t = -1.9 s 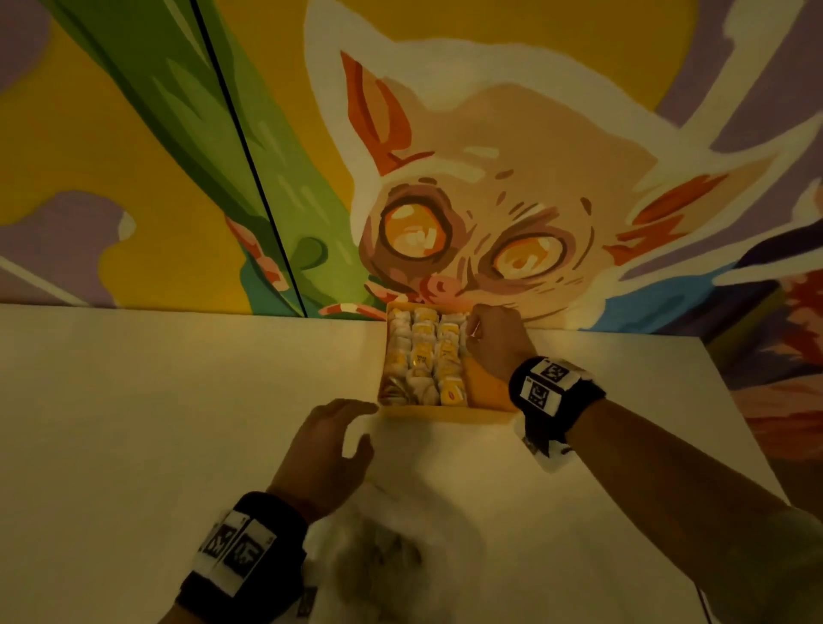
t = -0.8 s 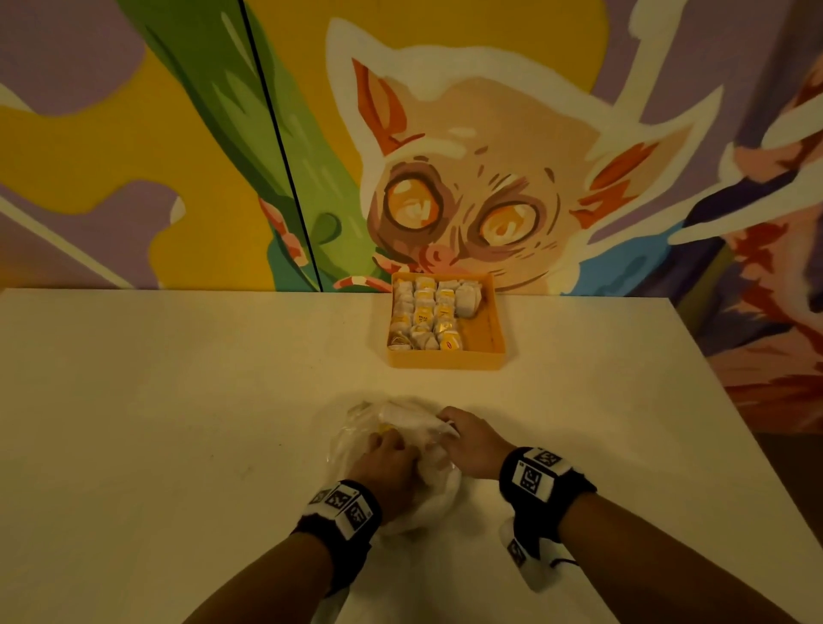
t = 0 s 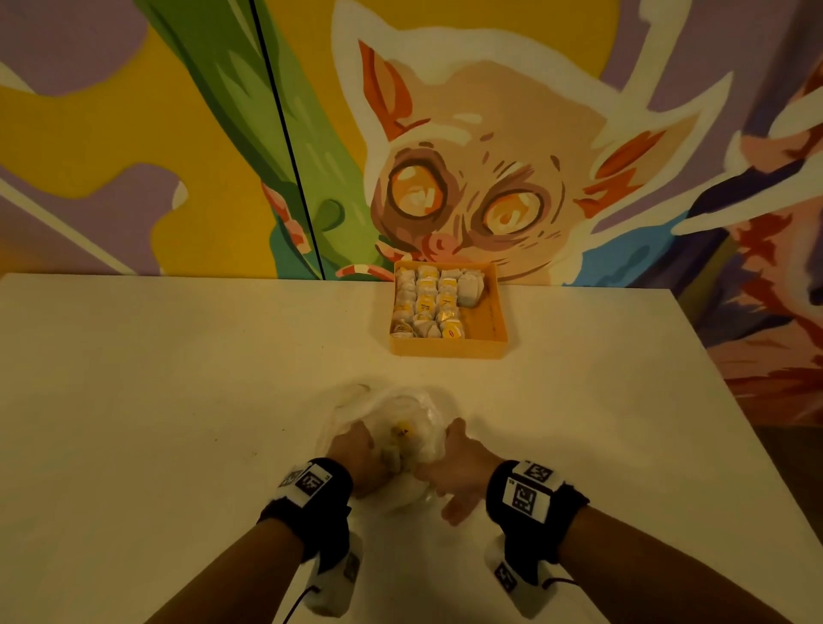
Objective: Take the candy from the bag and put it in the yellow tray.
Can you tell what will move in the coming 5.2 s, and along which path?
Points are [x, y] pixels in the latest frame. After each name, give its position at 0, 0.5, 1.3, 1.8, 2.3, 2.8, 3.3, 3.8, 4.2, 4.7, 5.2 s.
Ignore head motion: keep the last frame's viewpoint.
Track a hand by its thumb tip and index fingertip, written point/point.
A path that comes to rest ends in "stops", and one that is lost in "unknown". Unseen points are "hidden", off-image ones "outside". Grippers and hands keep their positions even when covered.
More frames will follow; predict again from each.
clear plastic bag: [399, 444] [397, 436] [406, 440] [415, 440] [415, 446] [418, 447] [417, 470] stops
handful of wrapped candies: hidden hidden hidden hidden [429, 455] [412, 450] [403, 426] [392, 433] [389, 429] [389, 449] [391, 455]
white candy with yellow label: hidden hidden hidden hidden hidden hidden hidden hidden [419, 401] [434, 405] [422, 421]
left hand: [394, 458]/[371, 442] [398, 462]/[383, 414] [413, 476]/[415, 438] [400, 456]/[399, 443] [430, 475]/[445, 454] [426, 444]/[424, 449] [417, 422]/[422, 424] [397, 396]/[419, 409] [403, 398]/[422, 397] [415, 393]/[417, 421] [414, 425]/[434, 430]
right hand: [409, 468]/[446, 424] [429, 452]/[433, 437] [418, 437]/[422, 443] [450, 442]/[447, 437] [449, 448]/[448, 436] [454, 443]/[450, 430] [437, 396]/[447, 376] [410, 403]/[409, 405] [415, 412]/[410, 390] [428, 394]/[419, 397] [415, 420]/[412, 411]

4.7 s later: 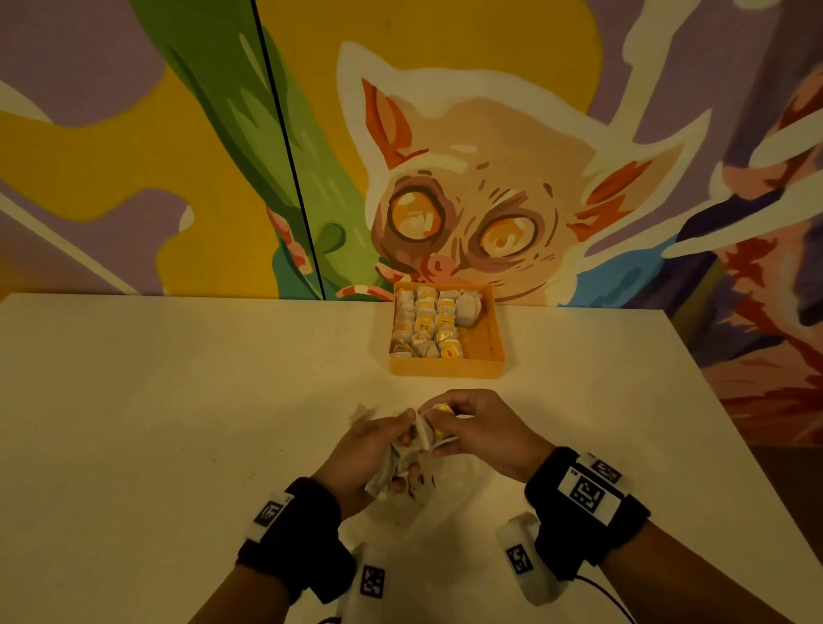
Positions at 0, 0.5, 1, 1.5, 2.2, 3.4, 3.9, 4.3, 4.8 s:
handful of wrapped candies: [388, 470] [390, 475] [382, 457] [389, 368] [383, 368] [337, 380] [405, 314] [417, 317] [415, 319]
white candy with yellow label: [433, 425] [421, 440] [417, 416] [453, 338] [466, 307] [468, 326] hidden hidden hidden
white wrapped candy: hidden hidden hidden hidden hidden [359, 374] [432, 316] [444, 319] [442, 320]
left hand: [414, 413]/[416, 441] [413, 445]/[433, 450] [416, 428]/[410, 428] [416, 364]/[419, 366] [397, 347]/[401, 343] [364, 384]/[364, 375] [428, 314]/[426, 313] [439, 313]/[438, 315] [440, 314]/[439, 315]
right hand: [427, 414]/[418, 417] [415, 440]/[412, 431] [416, 408]/[417, 404] [456, 335]/[455, 327] [472, 310]/[469, 305] [362, 370]/[365, 371] [476, 329]/[470, 327] [477, 317]/[470, 316] [466, 323]/[463, 324]

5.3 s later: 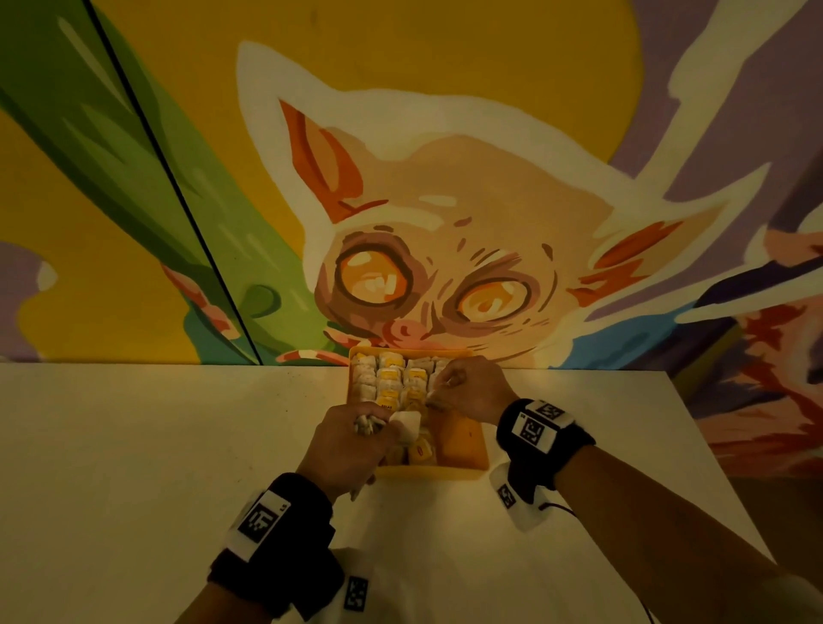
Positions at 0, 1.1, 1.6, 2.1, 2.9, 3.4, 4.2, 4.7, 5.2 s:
handful of wrapped candies: [368, 426] [366, 430] [364, 430] [358, 429] [363, 429] [354, 433] [352, 468] [356, 462] [351, 460]
white wrapped candy: [405, 426] [403, 431] [399, 431] [395, 429] [401, 432] [460, 421] [443, 402] stops
left hand: [402, 418]/[401, 424] [400, 423]/[399, 429] [397, 421]/[396, 427] [390, 422]/[391, 429] [395, 419]/[394, 426] [386, 424]/[386, 429] [375, 436]/[387, 433] [362, 430]/[386, 439] [353, 416]/[372, 426]
right hand: [433, 388]/[436, 387] [440, 370]/[448, 377] [437, 394]/[444, 391] [447, 373]/[448, 370] [398, 420]/[398, 414] [454, 415]/[455, 410] [435, 381]/[432, 377] [347, 498]/[361, 451] [378, 449]/[375, 448]

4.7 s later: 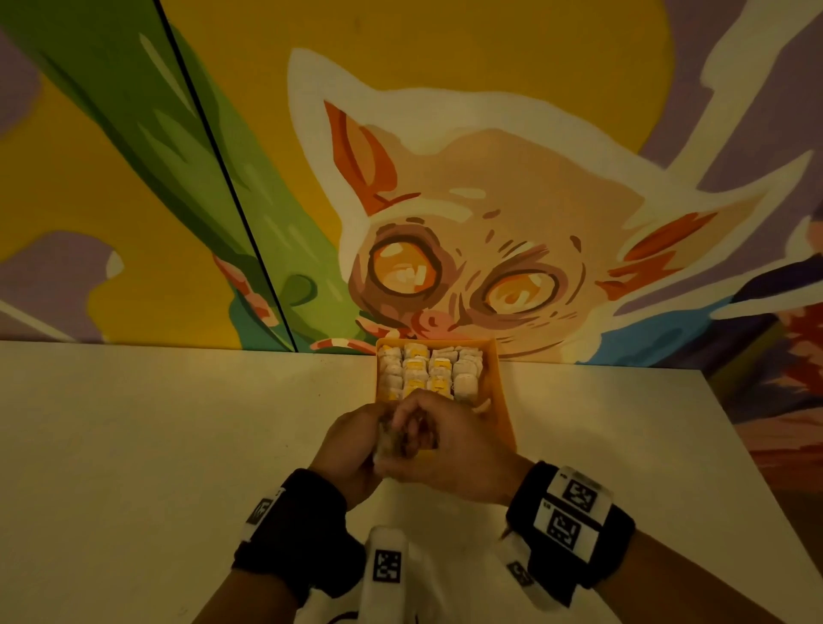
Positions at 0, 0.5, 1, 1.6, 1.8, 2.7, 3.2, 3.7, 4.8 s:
handful of wrapped candies: [386, 440] [381, 438] [392, 433] [386, 436] [377, 432] [374, 432] [367, 433] [375, 450] [391, 444]
white wrapped candy: hidden [403, 434] [445, 428] [484, 405] [479, 397] [467, 393] stops
left hand: [391, 411]/[414, 420] [384, 397]/[401, 407] [432, 428]/[435, 438] [416, 428]/[420, 441] [403, 427]/[410, 435] [395, 430]/[404, 436] [388, 421]/[398, 431] [388, 409]/[408, 425] [432, 440]/[425, 447]
right hand: [378, 469]/[392, 428] [407, 426]/[405, 425] [448, 405]/[436, 403] [477, 403]/[478, 399] [479, 392]/[482, 388] [472, 395]/[470, 395] [476, 373]/[470, 376] [364, 478]/[372, 455] [431, 429]/[429, 420]

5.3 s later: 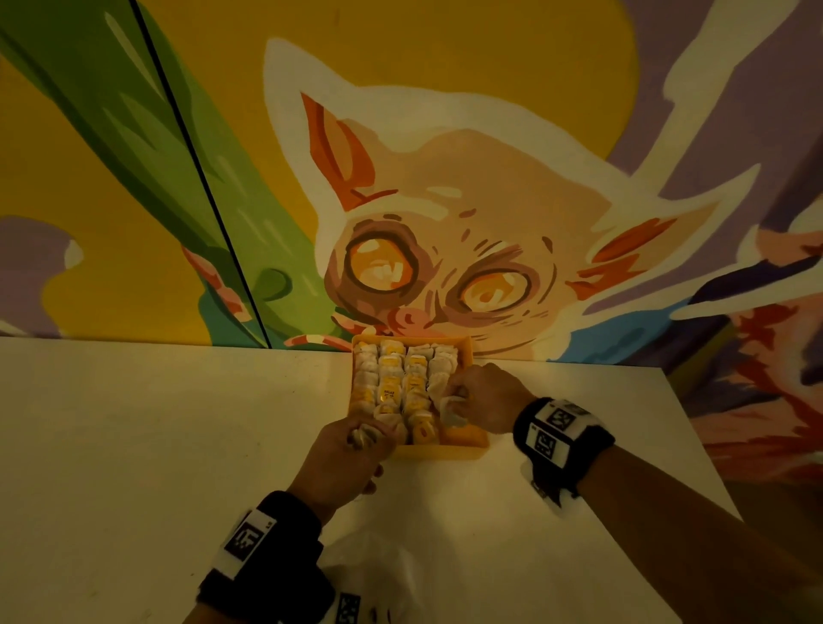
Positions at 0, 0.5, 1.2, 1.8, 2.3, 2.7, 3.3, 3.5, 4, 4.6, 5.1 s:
handful of wrapped candies: [363, 437] [357, 439] [364, 447] [365, 479] [375, 447] [360, 442] [348, 440] [349, 443] [351, 450] [362, 461] [357, 438]
white wrapped candy: [451, 409] [443, 400] [445, 393] [445, 393] hidden hidden hidden hidden hidden hidden hidden
white candy with yellow label: hidden hidden hidden [390, 429] [422, 430] [456, 401] [447, 404] [446, 404] [449, 410] hidden hidden
white candy with yellow label: hidden hidden hidden hidden hidden hidden hidden hidden hidden [367, 435] [384, 434]
left hand: [394, 435]/[394, 438] [382, 435]/[387, 431] [405, 482]/[410, 444] [396, 447]/[399, 439] [420, 442]/[412, 442] [391, 444]/[394, 435] [375, 438]/[378, 431] [373, 437]/[377, 429] [360, 397]/[391, 409] [370, 422]/[387, 419] [394, 428]/[393, 441]
right hand: [447, 404]/[445, 397] [452, 385]/[445, 380] [367, 449]/[373, 438] [401, 417]/[399, 419] [418, 430]/[415, 419] [457, 399]/[453, 394] [448, 395]/[440, 390] [450, 389]/[438, 383] [349, 474]/[351, 448] [382, 420]/[375, 433] [389, 425]/[383, 408]

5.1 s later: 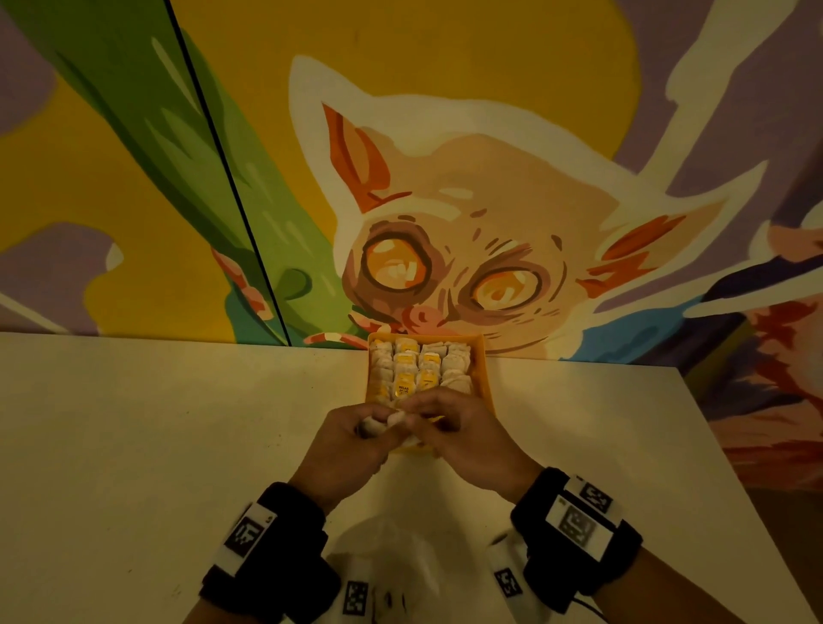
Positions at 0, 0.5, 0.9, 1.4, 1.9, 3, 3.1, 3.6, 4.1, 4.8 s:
handful of wrapped candies: [373, 426] [379, 420] [384, 431] [376, 432] [372, 427] [368, 443] [376, 440] [390, 437] [385, 421] [398, 422]
white candy with yellow label: [399, 421] [413, 418] [425, 409] [467, 405] [465, 417] [462, 409] hidden hidden hidden hidden
left hand: [408, 417]/[408, 430] [410, 415]/[407, 421] [428, 430]/[416, 439] [406, 427]/[412, 433] [401, 423]/[407, 427] [382, 401]/[404, 410] [386, 412]/[406, 416] [394, 416]/[406, 417] [404, 430]/[407, 424] [412, 425]/[409, 430]
right hand: [403, 414]/[398, 398] [408, 422]/[397, 397] [421, 412]/[421, 401] [461, 397]/[458, 393] [463, 410]/[463, 409] [382, 443]/[375, 437] [390, 432]/[385, 428] [397, 448]/[389, 410] [413, 413]/[410, 408] [421, 430]/[414, 412]

